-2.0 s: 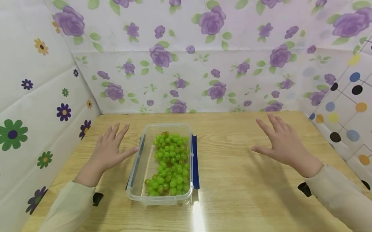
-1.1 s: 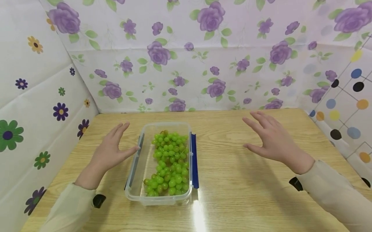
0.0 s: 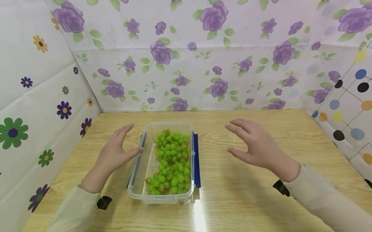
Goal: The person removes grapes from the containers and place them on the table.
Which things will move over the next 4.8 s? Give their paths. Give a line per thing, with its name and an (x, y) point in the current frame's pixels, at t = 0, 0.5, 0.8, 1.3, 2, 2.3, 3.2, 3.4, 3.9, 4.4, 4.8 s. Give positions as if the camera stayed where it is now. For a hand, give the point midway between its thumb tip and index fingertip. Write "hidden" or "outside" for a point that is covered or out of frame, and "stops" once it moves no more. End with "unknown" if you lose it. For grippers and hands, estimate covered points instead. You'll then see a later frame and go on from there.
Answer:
left hand: (137, 135) (138, 137) (140, 138) (139, 139) (140, 140) (140, 141) (140, 145) stops
right hand: (223, 137) (212, 146) (205, 151) (197, 158) (185, 167) (180, 169) (175, 175) (174, 175) (169, 177) (163, 175) (158, 175)

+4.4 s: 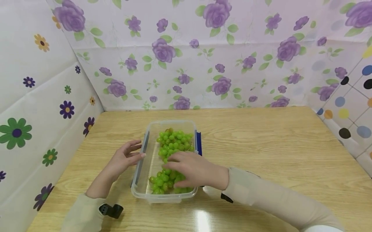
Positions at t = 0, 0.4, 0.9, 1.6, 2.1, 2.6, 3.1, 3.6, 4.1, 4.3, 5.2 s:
right hand: (166, 175) (161, 174) (157, 176) (156, 183) (157, 185) (156, 186) (160, 183) (160, 184) (160, 183) (159, 183) (157, 177)

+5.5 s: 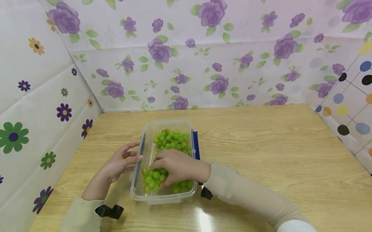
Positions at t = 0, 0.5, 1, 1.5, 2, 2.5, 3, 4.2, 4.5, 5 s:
small bunch of green grapes: (156, 177) (158, 173) (160, 166) (165, 155) (172, 147) (181, 137) (192, 130) (208, 121) (210, 123) (214, 125)
right hand: (154, 177) (156, 172) (158, 165) (164, 156) (170, 146) (178, 138) (188, 132) (205, 123) (207, 125) (211, 126)

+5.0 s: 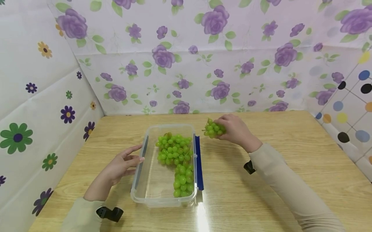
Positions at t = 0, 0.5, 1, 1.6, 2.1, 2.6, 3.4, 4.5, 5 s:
right hand: (212, 130) (214, 131) (215, 131) (217, 132) (216, 132) (217, 132) (217, 129) (211, 127) (203, 134)

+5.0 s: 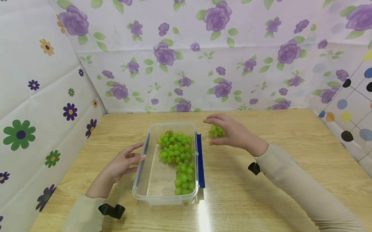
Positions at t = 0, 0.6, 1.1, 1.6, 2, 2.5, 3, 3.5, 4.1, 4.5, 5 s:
right hand: (204, 132) (194, 141) (185, 153) (178, 164) (175, 174) (176, 181) (178, 183) (180, 184) (181, 187) (182, 185) (183, 183)

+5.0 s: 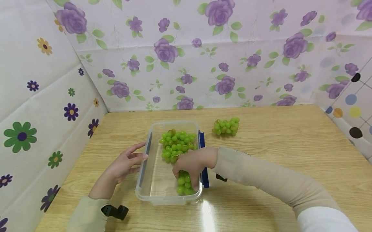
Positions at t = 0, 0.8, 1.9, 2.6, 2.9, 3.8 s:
small bunch of green grapes: (186, 179) (185, 180) (183, 180) (182, 179) (181, 178) (180, 173)
right hand: (186, 183) (186, 182) (185, 179) (183, 178) (182, 176) (181, 172)

